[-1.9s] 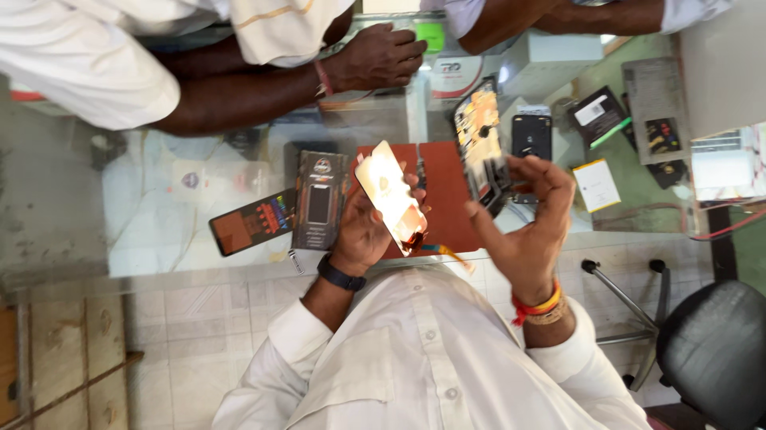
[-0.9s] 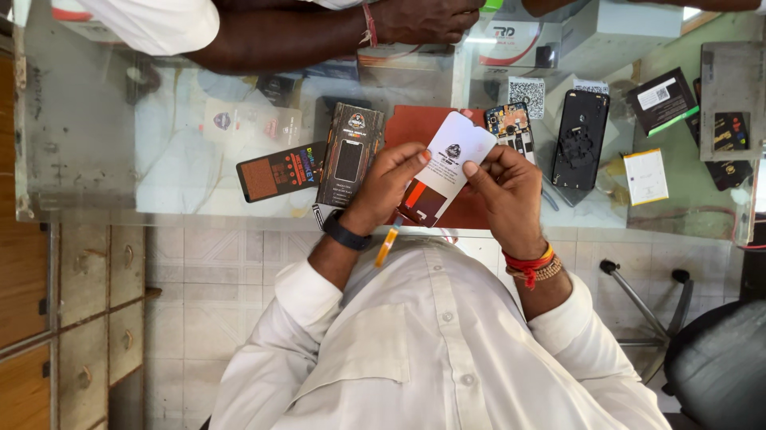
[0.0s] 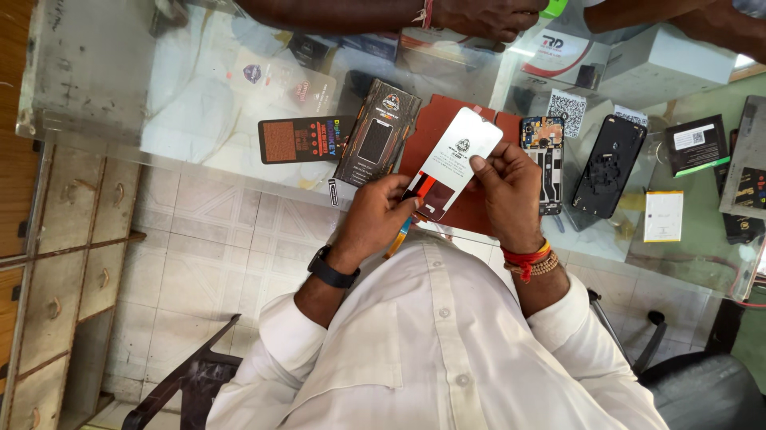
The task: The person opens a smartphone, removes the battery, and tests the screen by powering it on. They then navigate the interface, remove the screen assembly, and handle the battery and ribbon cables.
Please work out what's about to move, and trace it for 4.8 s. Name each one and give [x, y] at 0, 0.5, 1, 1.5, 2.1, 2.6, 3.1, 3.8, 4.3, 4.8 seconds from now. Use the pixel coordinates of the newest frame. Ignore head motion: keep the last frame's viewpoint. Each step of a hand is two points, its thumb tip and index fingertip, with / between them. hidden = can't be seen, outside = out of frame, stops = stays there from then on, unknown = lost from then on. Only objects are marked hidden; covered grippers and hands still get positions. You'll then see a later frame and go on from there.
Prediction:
replacement phone screen with ribbon cable: [452, 165] [452, 149] [466, 143] [470, 134] [468, 139] [462, 142] [459, 142] [451, 149] [453, 146] [455, 144]
red protective film: [433, 197] [437, 185] hidden hidden [448, 187] [446, 189] [443, 187] hidden hidden hidden
left hand: [418, 200]/[418, 185] [420, 189]/[428, 178] [431, 185]/[437, 174] [438, 181]/[446, 165] [438, 177]/[449, 166] [438, 181]/[444, 175] [434, 181]/[441, 173] [426, 183]/[434, 174] stops
right hand: [476, 159]/[474, 151] [477, 174]/[482, 170] [444, 170]/[457, 178] [452, 164]/[470, 179] [451, 167]/[460, 167] [452, 168]/[462, 172] [448, 167]/[457, 173] [439, 168]/[442, 156] [439, 162]/[442, 154] [433, 166]/[438, 153]

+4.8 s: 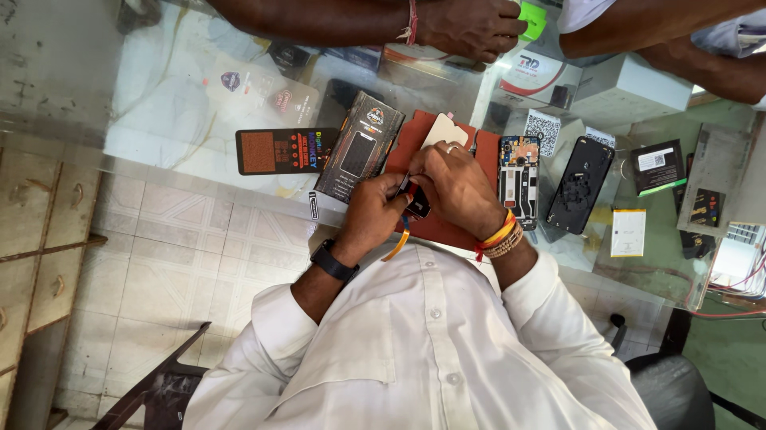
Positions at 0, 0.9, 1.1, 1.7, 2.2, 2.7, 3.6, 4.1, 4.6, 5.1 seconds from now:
replacement phone screen with ribbon cable: [436, 158] [433, 163] [434, 165] [435, 166] [430, 165] [423, 168] [426, 166] stops
red protective film: hidden hidden hidden hidden [437, 225] [522, 255] [573, 256] stops
left hand: [409, 196]/[415, 189] [409, 184]/[412, 181] [413, 186]/[414, 184] [411, 186]/[412, 182] [407, 185]/[408, 181] [407, 189]/[401, 180] [403, 229]/[390, 216] [401, 232]/[403, 222] stops
right hand: [414, 180]/[419, 167] [421, 203]/[420, 186] [424, 213]/[426, 194] [435, 217]/[430, 205] [458, 230]/[446, 215] [552, 249]/[546, 244] [510, 226]/[519, 216] [414, 214]/[409, 203] [413, 215]/[416, 208] [416, 215]/[418, 211]

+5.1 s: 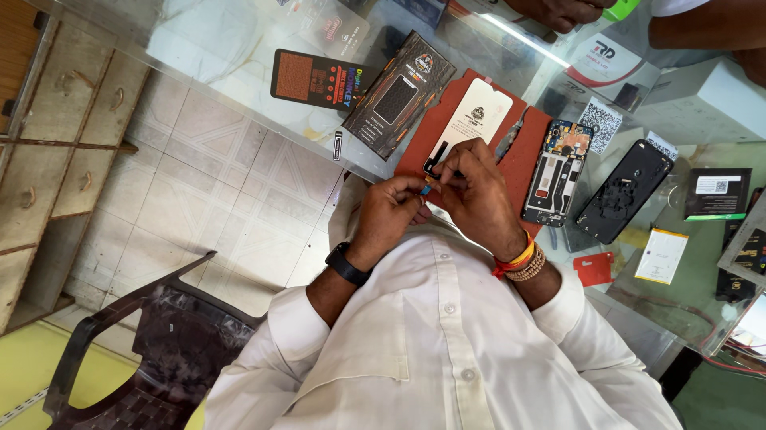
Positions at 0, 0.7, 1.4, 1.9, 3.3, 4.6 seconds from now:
left hand: [418, 198]/[429, 187] [425, 191]/[431, 190] [426, 190]/[432, 188] [427, 191]/[432, 189] [424, 213]/[434, 189] [423, 193]/[425, 194]
right hand: [441, 183]/[444, 177] [437, 188]/[445, 183] [439, 191]/[445, 185] [438, 190]/[441, 184] [440, 206]/[452, 194] [441, 201]/[433, 191]

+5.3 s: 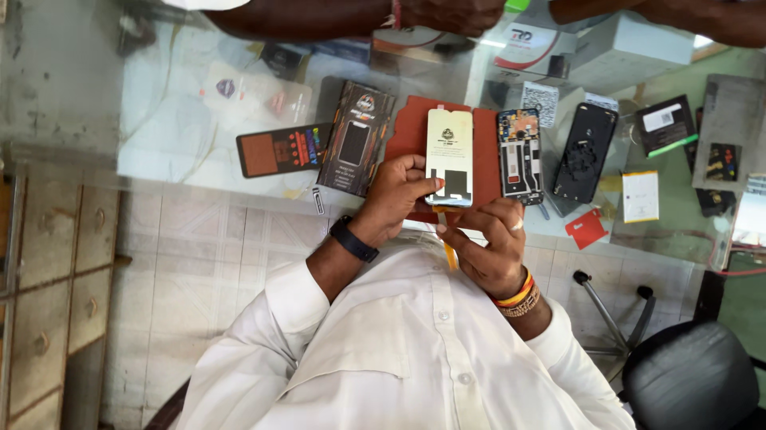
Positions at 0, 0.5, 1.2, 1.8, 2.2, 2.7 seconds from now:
replacement phone screen with ribbon cable: [449, 156] [523, 88] [491, 99] [481, 107] [483, 107] [487, 111]
left hand: [442, 179]/[442, 168] [498, 153]/[510, 117] [490, 151]/[494, 96] [486, 146]/[484, 103] [484, 148]/[487, 108] [487, 150]/[492, 114]
right hand: [449, 232]/[447, 231] [519, 189]/[527, 178] [499, 178]/[499, 170] [488, 173]/[486, 167] [486, 177]/[483, 172] [489, 179]/[487, 172]

